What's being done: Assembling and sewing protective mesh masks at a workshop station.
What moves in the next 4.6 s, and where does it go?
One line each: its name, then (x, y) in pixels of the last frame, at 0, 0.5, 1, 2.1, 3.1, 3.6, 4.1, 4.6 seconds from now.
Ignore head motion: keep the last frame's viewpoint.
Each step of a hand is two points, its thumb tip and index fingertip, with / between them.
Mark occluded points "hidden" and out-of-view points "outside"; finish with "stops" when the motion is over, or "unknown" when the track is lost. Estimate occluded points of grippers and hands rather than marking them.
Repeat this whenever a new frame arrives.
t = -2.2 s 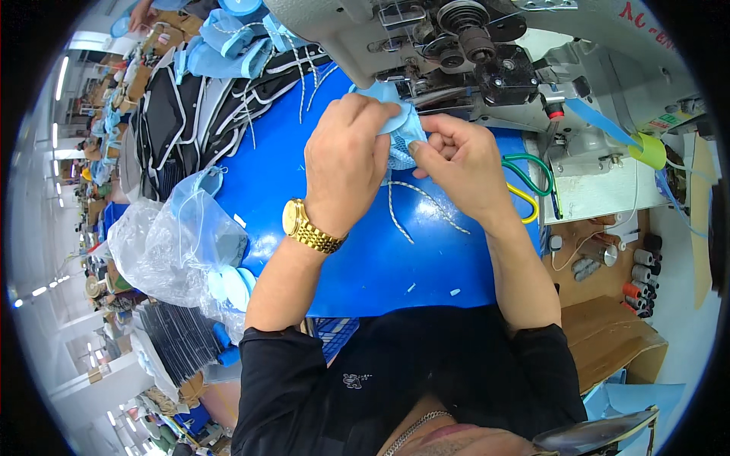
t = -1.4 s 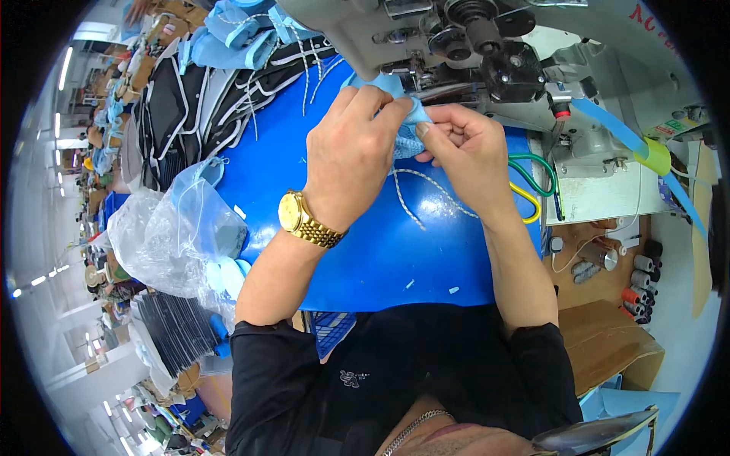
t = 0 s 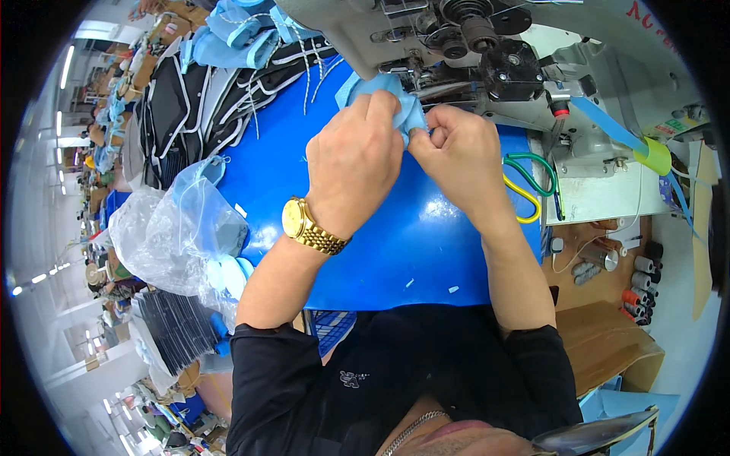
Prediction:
light blue mesh pouch with round end: (397, 107) (400, 112) (399, 109) (387, 89) (390, 96) (390, 97) (383, 88) (384, 108)
left hand: (389, 126)/(394, 115) (389, 137)/(404, 119) (388, 128)/(393, 106) (401, 118)/(400, 111) (403, 125)/(406, 113) (401, 126)/(404, 118) (406, 116)/(406, 109) (397, 135)/(394, 111)
right hand: (417, 133)/(432, 142) (418, 148)/(421, 143) (420, 139)/(426, 140) (410, 129)/(427, 140) (417, 127)/(412, 128) (418, 129)/(420, 138) (420, 116)/(415, 122) (417, 115)/(412, 124)

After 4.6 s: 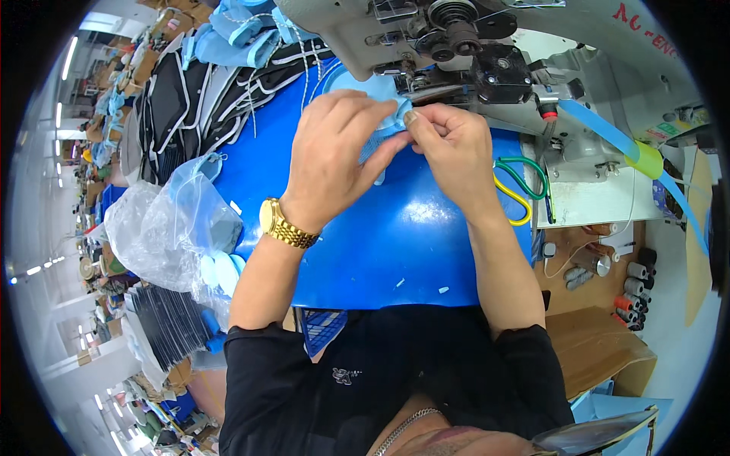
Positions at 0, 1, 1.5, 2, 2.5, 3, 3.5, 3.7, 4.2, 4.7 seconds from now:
light blue mesh pouch with round end: (380, 108) (377, 104) (382, 98) (384, 116) (372, 102) (379, 98) (379, 112) (379, 101) (376, 97) (394, 125)
left hand: (391, 136)/(390, 112) (388, 139)/(399, 123) (404, 137)/(412, 121) (398, 136)/(395, 120) (379, 130)/(383, 119) (404, 127)/(406, 117) (391, 132)/(394, 114) (393, 130)/(401, 111) (395, 128)/(402, 116) (408, 118)/(406, 108)
right hand: (412, 117)/(407, 126) (419, 113)/(404, 114) (408, 148)/(393, 126) (544, 113)/(544, 113) (375, 169)/(385, 116) (394, 158)/(385, 127) (410, 155)/(406, 123) (413, 149)/(402, 115) (415, 150)/(401, 117) (452, 176)/(440, 148)

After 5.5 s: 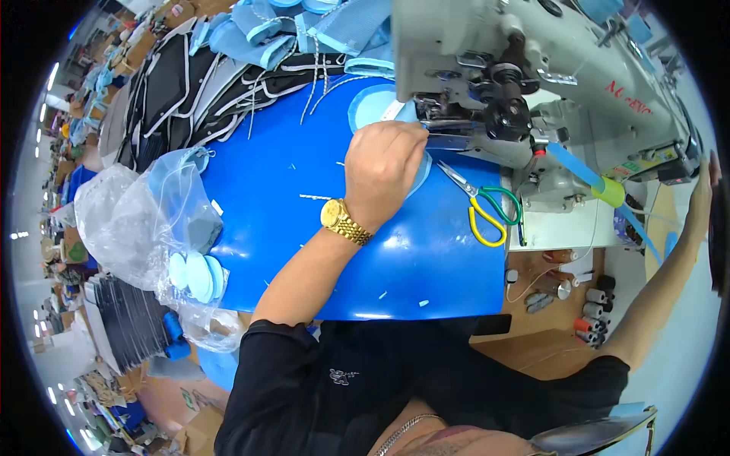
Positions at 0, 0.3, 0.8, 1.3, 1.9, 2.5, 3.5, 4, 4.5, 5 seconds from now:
light blue mesh pouch with round end: (388, 125) (380, 121) (381, 124) (385, 172) (387, 185) (235, 68) (293, 101) stops
left hand: (420, 144)/(423, 137) (423, 148)/(423, 137) (427, 145)/(425, 133) (396, 141)/(404, 118) (397, 142)/(410, 134) (211, 40)/(205, 32) (431, 126)/(415, 123) (421, 129)/(413, 122) (416, 123)/(410, 114) (427, 125)/(414, 98)

